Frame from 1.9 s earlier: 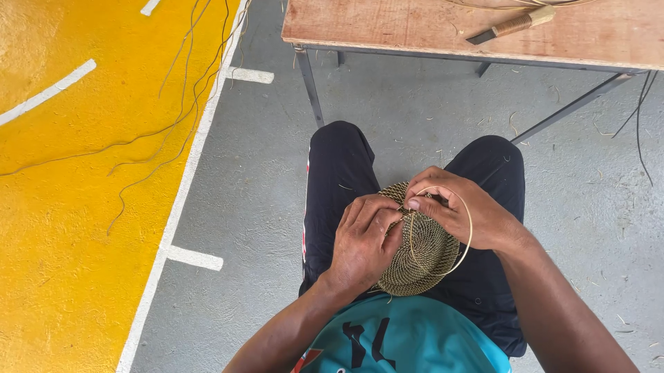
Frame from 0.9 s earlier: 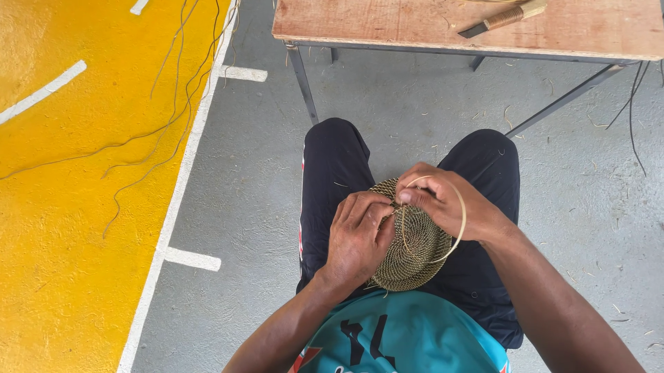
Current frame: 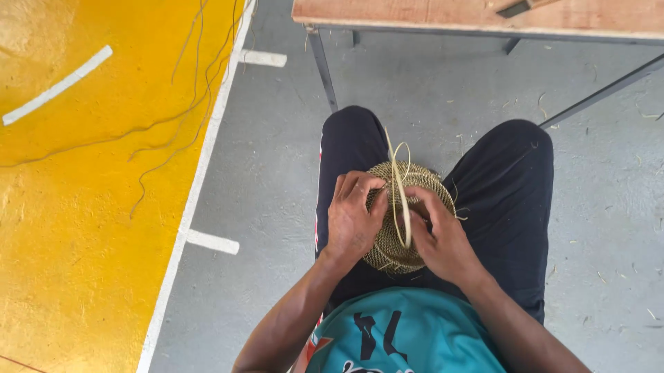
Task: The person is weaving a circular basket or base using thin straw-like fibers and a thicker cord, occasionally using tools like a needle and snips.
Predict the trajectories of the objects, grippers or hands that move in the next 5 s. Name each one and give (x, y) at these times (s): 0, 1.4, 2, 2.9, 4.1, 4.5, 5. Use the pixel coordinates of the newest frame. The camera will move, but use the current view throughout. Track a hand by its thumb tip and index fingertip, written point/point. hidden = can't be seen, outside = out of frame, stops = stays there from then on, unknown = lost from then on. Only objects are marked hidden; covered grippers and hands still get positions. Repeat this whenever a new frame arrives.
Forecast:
blue-handled awl: hidden (418, 235) (424, 247) hidden (467, 184) (467, 188) (464, 195)
thin pale weaving fiber: (399, 192) (437, 228) (487, 259) (425, 215) (497, 209) (511, 225) (504, 238)
left hand: (385, 193)/(379, 185) (390, 199)/(387, 194) (403, 207)/(401, 197) (386, 190)/(382, 183) (405, 205)/(403, 199) (412, 213)/(409, 203) (414, 212)/(410, 205)
right hand: (407, 215)/(405, 192) (422, 214)/(402, 197) (427, 218)/(412, 204) (420, 221)/(419, 200) (429, 182)/(423, 171) (429, 187)/(425, 175) (426, 202)/(418, 184)

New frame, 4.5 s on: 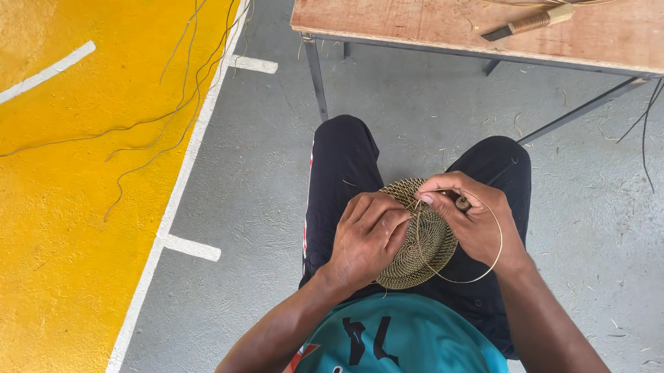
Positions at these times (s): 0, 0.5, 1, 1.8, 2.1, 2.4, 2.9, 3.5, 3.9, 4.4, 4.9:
round woven straw basket: (412, 234) (411, 235) (411, 235) (405, 230) (392, 224) (394, 231) (403, 233) (398, 239) (396, 235) (397, 231) (404, 230)
thin pale weaving fiber: (501, 240) (494, 252) (493, 253) (454, 224) (421, 165) (392, 178) (347, 240) (401, 125) (399, 158) (410, 238) (450, 225)
left hand: (408, 224)/(406, 214) (410, 223)/(407, 216) (409, 224)/(407, 215) (395, 212)/(392, 206) (381, 198)/(379, 188) (378, 199)/(374, 192) (385, 203)/(380, 198) (378, 209)/(377, 199) (377, 201)/(374, 195) (378, 203)/(375, 194) (386, 207)/(384, 199)
right hand: (425, 200)/(422, 188) (421, 214)/(414, 196) (421, 210)/(415, 189) (414, 201)/(409, 162) (402, 208)/(400, 194) (380, 241)/(376, 214) (362, 293)/(348, 282) (404, 211)/(396, 195) (398, 236)/(385, 228) (417, 251)/(417, 221) (408, 226)/(401, 206)

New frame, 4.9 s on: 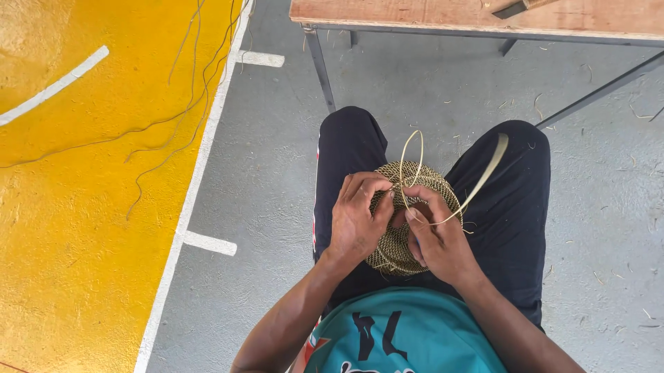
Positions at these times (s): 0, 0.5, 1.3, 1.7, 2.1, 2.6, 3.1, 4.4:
round woven straw basket: (409, 218) (412, 218) (414, 220) (414, 222) (413, 219) (413, 214) (393, 220) (412, 226)
blue-handled awl: hidden hidden hidden hidden hidden (425, 247) hidden (471, 202)
thin pale weaving fiber: (456, 210) (431, 210) (396, 195) (478, 273) (491, 239) (489, 210) (432, 204) (459, 222)
left hand: (389, 195)/(386, 187) (390, 194)/(388, 186) (393, 203)/(393, 193) (407, 216)/(405, 203) (407, 216)/(406, 201) (398, 199)/(396, 191) (379, 192)/(376, 183) (406, 213)/(405, 205)
right hand: (412, 214)/(405, 193) (404, 212)/(401, 191) (408, 223)/(406, 198) (416, 233)/(420, 219) (416, 229)/(418, 215) (415, 213)/(408, 200) (401, 212)/(393, 203) (432, 191)/(429, 182)

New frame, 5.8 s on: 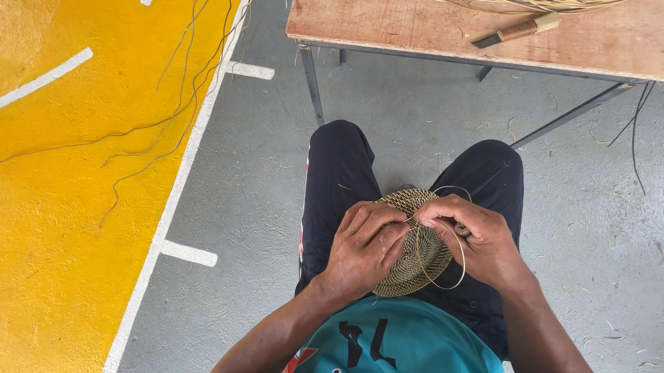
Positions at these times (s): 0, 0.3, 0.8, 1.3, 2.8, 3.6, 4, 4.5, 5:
round woven straw basket: (410, 242) (410, 244) (411, 244) (410, 243) (411, 243) (408, 241) (407, 240) (386, 227) (388, 224)
blue-handled awl: (462, 229) (461, 229) (462, 230) (461, 229) (454, 224) (448, 220) (447, 214) (427, 268) (395, 246)
thin pale weaving fiber: (463, 261) (462, 262) (464, 263) (459, 262) (459, 258) (453, 254) (452, 245) (411, 168) (402, 146)
left hand: (408, 237)/(406, 228) (410, 238)/(407, 229) (410, 237)/(408, 228) (409, 236)/(407, 227) (410, 234)/(407, 226) (405, 229)/(404, 223) (399, 224)/(398, 218) (365, 200)/(361, 192) (370, 203)/(365, 196)
right hand: (428, 229)/(424, 216) (426, 229)/(422, 215) (428, 228)/(424, 217) (426, 230)/(421, 217) (420, 226)/(414, 220) (416, 224)/(410, 217) (412, 217)/(406, 209) (414, 278)/(416, 236) (391, 218)/(386, 206)

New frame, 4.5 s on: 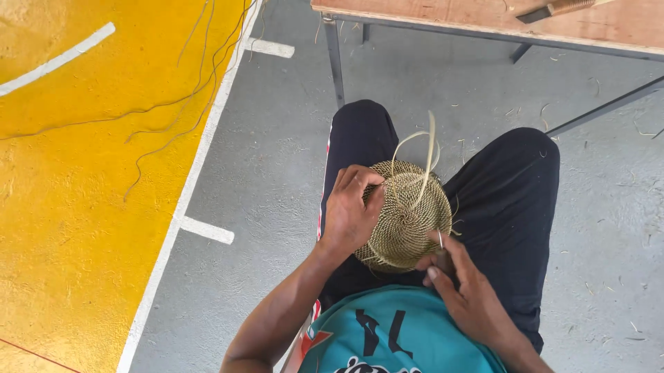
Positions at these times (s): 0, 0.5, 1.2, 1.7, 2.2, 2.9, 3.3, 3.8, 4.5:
round woven straw basket: (403, 217) (405, 213) (408, 217) (412, 216) (413, 217) (395, 216) (406, 220) (417, 228) (420, 230)
blue-handled awl: (444, 259) (412, 236) (415, 240) (420, 247) (422, 244) (503, 225) (601, 202) (478, 199) (477, 209)
thin pale weaving fiber: (431, 155) (421, 133) (399, 201) (365, 211) (370, 210) (427, 207) (495, 187) (474, 226) (486, 240)
left hand: (381, 188)/(378, 180) (386, 192)/(381, 185) (393, 196)/(389, 189) (406, 209)/(404, 195) (408, 210)/(406, 198) (386, 189)/(385, 183) (396, 194)/(395, 191) (417, 218)/(415, 207) (424, 223)/(422, 212)
right hand: (430, 269)/(433, 227) (408, 208)/(403, 195) (414, 212)/(405, 200) (422, 219)/(422, 212) (422, 212)/(421, 206) (414, 215)/(421, 198) (527, 154)/(543, 140) (443, 194)/(438, 180) (441, 206)/(434, 195)

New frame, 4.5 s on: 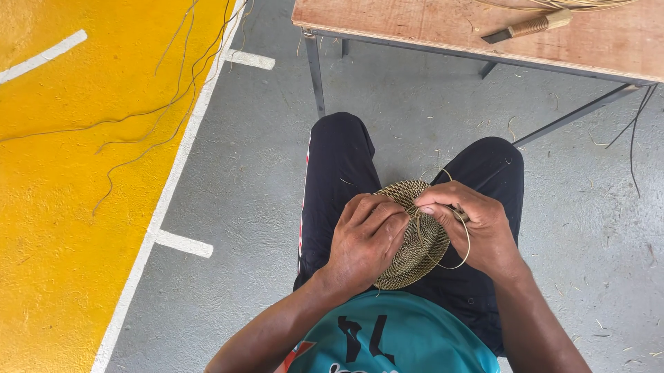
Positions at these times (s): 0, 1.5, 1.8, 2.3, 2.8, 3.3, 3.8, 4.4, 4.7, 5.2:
round woven straw basket: (406, 235) (406, 236) (407, 235) (407, 236) (407, 236) (409, 237) (409, 237) (409, 237) (409, 237) (383, 218)
blue-handled awl: (460, 214) (459, 218) (453, 210) (449, 206) (447, 205) (458, 209) (457, 211) (453, 210) (451, 211) hidden
thin pale weaving fiber: (468, 243) (468, 249) (465, 241) (460, 235) (443, 238) (465, 240) (467, 245) (462, 241) (459, 242) (468, 238)
left hand: (410, 228)/(408, 217) (409, 228)/(407, 217) (409, 228)/(408, 217) (409, 228)/(407, 216) (408, 226)/(407, 215) (411, 229)/(408, 220) (411, 229)/(409, 220) (411, 230)/(410, 220) (411, 230)/(409, 220) (405, 210)/(417, 205)
right hand: (426, 211)/(419, 201) (428, 219)/(422, 206) (424, 215)/(417, 203) (418, 213)/(408, 199) (415, 213)/(409, 203) (424, 214)/(418, 209) (423, 215)/(415, 213) (421, 215)/(415, 214) (418, 214)/(416, 213) (439, 209)/(431, 183)

